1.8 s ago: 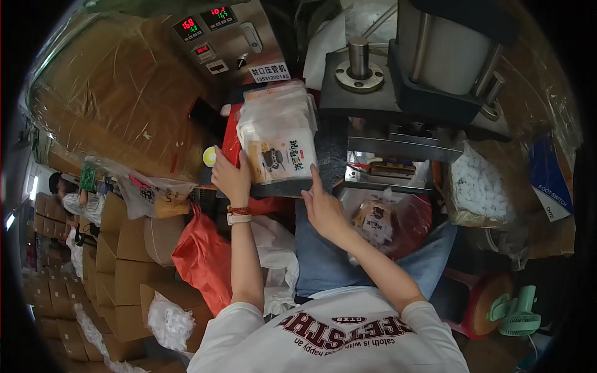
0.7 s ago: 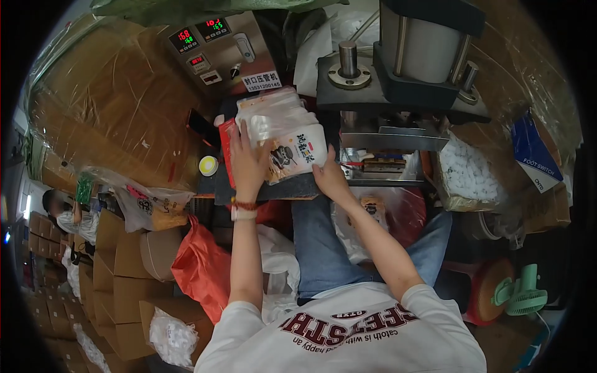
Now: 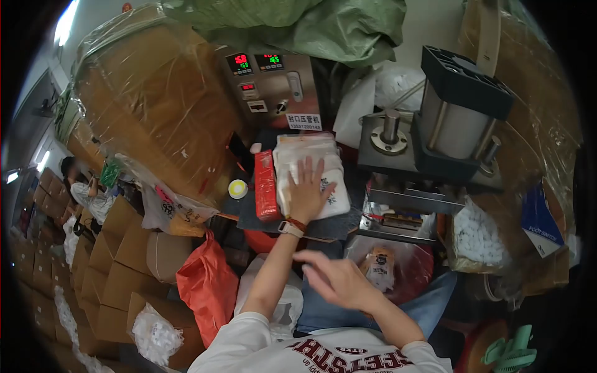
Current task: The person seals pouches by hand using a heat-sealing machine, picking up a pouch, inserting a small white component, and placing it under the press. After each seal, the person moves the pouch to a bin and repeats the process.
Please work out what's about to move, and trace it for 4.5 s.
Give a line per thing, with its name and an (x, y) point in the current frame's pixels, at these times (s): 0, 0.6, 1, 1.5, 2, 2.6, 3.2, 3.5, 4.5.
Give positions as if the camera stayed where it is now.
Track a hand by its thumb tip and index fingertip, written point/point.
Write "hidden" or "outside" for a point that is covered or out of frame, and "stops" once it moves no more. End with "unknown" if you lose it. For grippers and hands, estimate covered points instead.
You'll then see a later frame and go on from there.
stack of printed pouches: (309, 168) (311, 183) stops
printed white and yellow pouch: (317, 194) (326, 237) (362, 251) (408, 270) (412, 241) (412, 241) hidden hidden hidden
printed white and yellow pouch: hidden (316, 204) (316, 204) (316, 204) (316, 204) (356, 252) (401, 252) (400, 248) hidden
printed white and yellow pouch: hidden hidden hidden hidden hidden (322, 205) (322, 205) (322, 205) (394, 267)
small white plastic spout: hidden hidden (415, 284) (405, 242) hidden hidden hidden hidden hidden
small white plastic spout: hidden hidden hidden hidden hidden (413, 259) (408, 216) hidden hidden
left hand: (332, 183)/(317, 158) (331, 253)/(335, 234) (339, 261)/(351, 246) (390, 270)/(391, 272) (379, 223)/(364, 210) (351, 264)/(369, 247) (404, 234)/(405, 239) (388, 228)/(378, 220) (391, 263)/(390, 263)
right hand: (306, 273)/(298, 255) (325, 315)/(320, 304) (407, 290)/(412, 277) (423, 254)/(432, 237) (455, 233)/(459, 221) (418, 267)/(418, 256) (464, 232)/(467, 223) (456, 235)/(458, 227) (431, 247)/(443, 222)

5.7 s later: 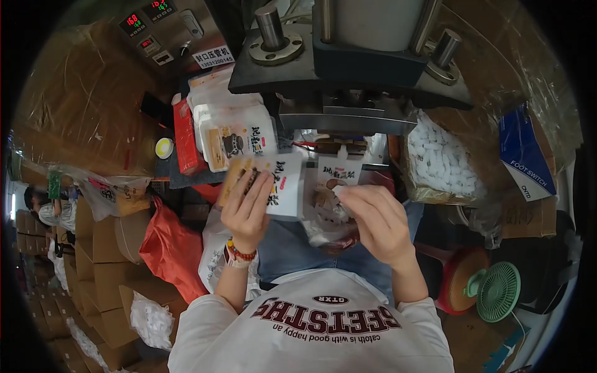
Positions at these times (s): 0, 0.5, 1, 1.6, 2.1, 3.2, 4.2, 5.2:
printed white and yellow pouch: (263, 185) (278, 182) (343, 195) (342, 176) (342, 176) hidden hidden hidden
printed white and yellow pouch: (240, 143) (240, 143) (240, 143) (251, 152) (285, 197) (340, 177) hidden hidden
printed white and yellow pouch: hidden hidden hidden hidden (240, 146) (254, 174) (328, 206) (342, 177)
printed white and yellow pouch: hidden hidden hidden hidden hidden (241, 141) (241, 141) (249, 169)
small white plastic spout: (339, 190) (339, 190) (347, 149) (345, 149) (343, 148) hidden hidden hidden
small white plastic spout: hidden hidden hidden (416, 145) (319, 196) hidden hidden hidden
small white plastic spout: hidden hidden hidden hidden hidden (400, 158) (349, 199) hidden
left hand: (262, 197)/(274, 175) (275, 201)/(288, 181) (340, 178)/(344, 183) (274, 184)/(266, 153) (282, 213)/(301, 194) (260, 196)/(266, 174) (326, 214)/(338, 198) (256, 192)/(260, 174)
right hand: (351, 215)/(343, 194) (350, 205)/(351, 193) (405, 171)/(413, 152) (418, 158)/(420, 150) (338, 211)/(324, 194) (407, 165)/(410, 151) (361, 210)/(356, 193) (424, 158)/(426, 143)

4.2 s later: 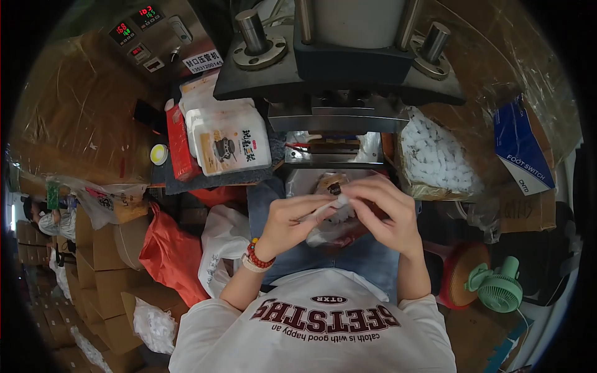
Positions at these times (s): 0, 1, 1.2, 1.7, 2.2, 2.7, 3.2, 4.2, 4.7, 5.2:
printed white and yellow pouch: (319, 209) (334, 178) (334, 178) hidden hidden hidden hidden hidden hidden hidden
printed white and yellow pouch: (233, 146) (242, 173) (261, 187) (312, 224) (336, 182) (333, 182) hidden hidden hidden hidden
printed white and yellow pouch: hidden (234, 148) (234, 148) (234, 148) (234, 148) (247, 178) (308, 207) (332, 180) hidden hidden
printed white and yellow pouch: hidden hidden hidden hidden hidden (233, 149) (233, 149) (249, 182) (330, 212) (334, 175)
small white plastic spout: hidden (419, 142) (350, 184) (337, 208) hidden hidden hidden hidden hidden hidden
small white plastic spout: hidden hidden hidden hidden hidden (378, 168) (323, 199) hidden hidden hidden
small white plastic spout: hidden hidden hidden hidden hidden hidden hidden (370, 182) (340, 166) (338, 161)
left hand: (319, 215)/(331, 199) (250, 195)/(254, 177) (261, 203)/(272, 183) (309, 218)/(320, 204) (331, 155)/(336, 161) (248, 197)/(256, 178) (305, 213)/(310, 200) (255, 197)/(263, 182) (327, 199)/(326, 202) (307, 158)/(298, 149)
right hand: (353, 212)/(347, 195) (418, 155)/(420, 140) (352, 197)/(353, 167) (336, 223)/(337, 206) (407, 149)/(407, 140) (376, 180)/(379, 160) (341, 200)/(328, 182) (356, 193)/(362, 167) (352, 197)/(356, 163) (414, 151)/(417, 141)

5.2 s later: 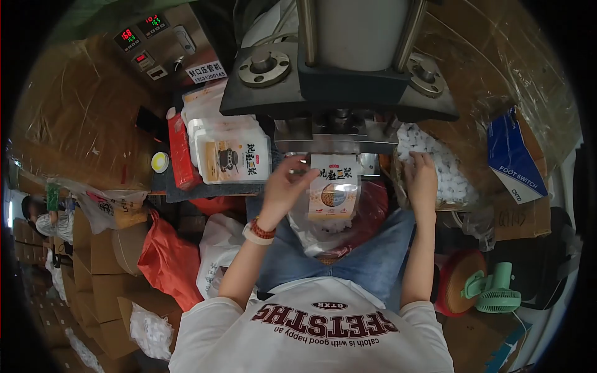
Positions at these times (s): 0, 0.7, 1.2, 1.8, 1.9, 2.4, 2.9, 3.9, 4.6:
printed white and yellow pouch: (236, 159) (299, 231) (333, 194) (332, 195) (332, 195) hidden hidden hidden hidden
printed white and yellow pouch: hidden (236, 162) (236, 162) (244, 188) (250, 191) (326, 219) (333, 189) hidden hidden
printed white and yellow pouch: hidden hidden hidden (236, 159) (236, 159) (236, 159) (236, 159) (318, 206) (331, 203)
small white plastic spout: hidden (324, 239) (331, 150) hidden hidden hidden hidden hidden hidden
small white plastic spout: hidden hidden hidden hidden (351, 181) (338, 191) hidden hidden hidden
left hand: (306, 170)/(297, 161) (288, 239)/(302, 224) (327, 167)/(331, 172) (249, 206)/(255, 188) (254, 208)/(262, 190) (318, 218)/(320, 209) (321, 171)/(315, 167) (307, 223)/(320, 207) (321, 216)/(331, 205)
right hand: (410, 163)/(413, 153) (326, 238)/(320, 221) (412, 165)/(417, 158) (386, 185)/(382, 168) (361, 200)/(353, 177) (342, 205)/(341, 181) (405, 165)/(405, 157) (352, 216)/(342, 200) (347, 209)/(346, 179)

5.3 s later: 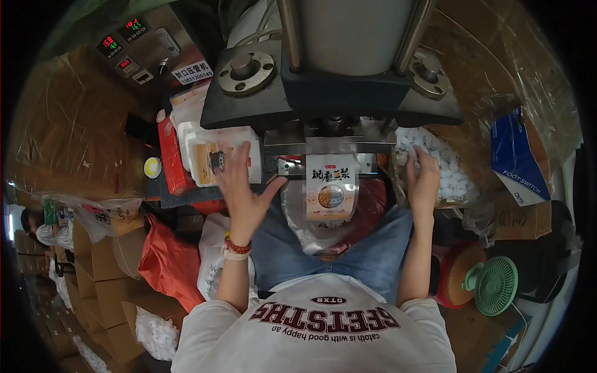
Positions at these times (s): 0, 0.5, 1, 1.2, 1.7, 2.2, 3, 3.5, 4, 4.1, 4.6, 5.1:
printed white and yellow pouch: (227, 161) (270, 203) (329, 202) (331, 195) (330, 190) hidden hidden hidden hidden hidden hidden hidden
printed white and yellow pouch: hidden (228, 163) (228, 163) (228, 163) (237, 190) (310, 234) (326, 199) (326, 199) hidden hidden hidden hidden
printed white and yellow pouch: hidden hidden hidden hidden (226, 161) (226, 161) (230, 166) (287, 221) (330, 198) (329, 197) (327, 195) hidden
printed white and yellow pouch: hidden hidden hidden hidden hidden hidden hidden (227, 163) (227, 163) (227, 163) (237, 190) (312, 228)
small white plastic spout: hidden (311, 213) (328, 156) hidden hidden hidden hidden hidden hidden hidden hidden hidden
small white plastic spout: hidden hidden hidden hidden (406, 154) (335, 224) (331, 187) (329, 165) hidden hidden hidden hidden
small white plastic spout: hidden hidden hidden hidden hidden hidden hidden (318, 223) (329, 152) hidden hidden hidden
small white plastic spout: hidden hidden hidden hidden hidden hidden hidden hidden hidden hidden (378, 188) (329, 217)
left hand: (278, 174)/(248, 144) (267, 223)/(277, 208) (321, 179)/(326, 185) (321, 167)/(326, 175) (247, 211)/(251, 193) (308, 230)/(317, 217) (254, 189)/(244, 162) (280, 224)/(298, 207) (327, 170)/(332, 174) (325, 166)/(331, 171) (238, 209)/(251, 190) (312, 230)/(316, 217)
right hand: (411, 160)/(413, 150) (318, 221)/(317, 204) (400, 180)/(404, 160) (401, 163)/(403, 154) (404, 166)/(408, 150) (337, 233)/(335, 212) (404, 158)/(409, 150) (324, 230)/(317, 216) (416, 155)/(422, 145) (404, 160)/(409, 152) (370, 196)/(375, 179) (324, 240)/(320, 214)

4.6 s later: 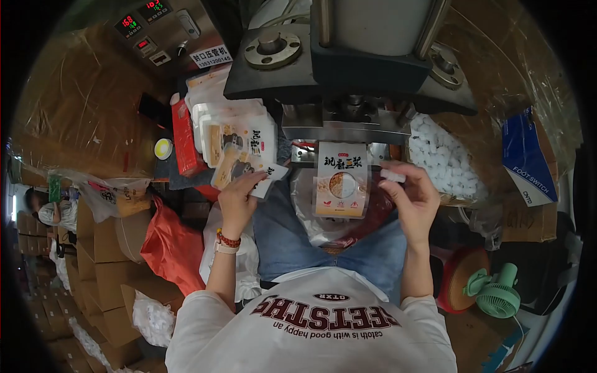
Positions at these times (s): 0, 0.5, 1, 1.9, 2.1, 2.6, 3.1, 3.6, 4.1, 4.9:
printed white and yellow pouch: (249, 173) (326, 210) (344, 182) hidden hidden hidden hidden hidden hidden hidden
printed white and yellow pouch: (242, 141) (242, 141) (242, 141) (309, 205) (340, 205) (343, 179) (343, 180) hidden hidden hidden
printed white and yellow pouch: hidden hidden hidden (242, 144) (242, 144) (242, 144) (259, 178) (331, 213) (345, 182) (343, 178)
printed white and yellow pouch: hidden hidden hidden hidden hidden hidden (242, 144) (242, 144) (242, 144) (292, 193)
small white plastic spout: (393, 175) (343, 199) hidden hidden hidden hidden hidden hidden hidden hidden
small white plastic spout: hidden hidden hidden (345, 217) (344, 162) hidden hidden hidden hidden hidden
small white plastic spout: hidden hidden hidden hidden hidden hidden (417, 156) (349, 210) (348, 193) (345, 165)
left hand: (248, 193)/(263, 174) (323, 215)/(329, 203) (339, 156)/(344, 160) (308, 215)/(323, 202) (339, 197)/(339, 194) (330, 167)/(330, 165) (257, 195)/(268, 176) (316, 213)/(326, 199) (339, 163)/(343, 165) (289, 209)/(308, 194)
right hand: (384, 184)/(390, 166) (337, 224)/(335, 196) (414, 158)/(415, 142) (345, 219)/(343, 202) (362, 185)/(375, 159) (422, 162)/(421, 154) (414, 174)/(416, 155) (353, 222)/(345, 195) (415, 159)/(418, 156) (327, 222)/(316, 205)

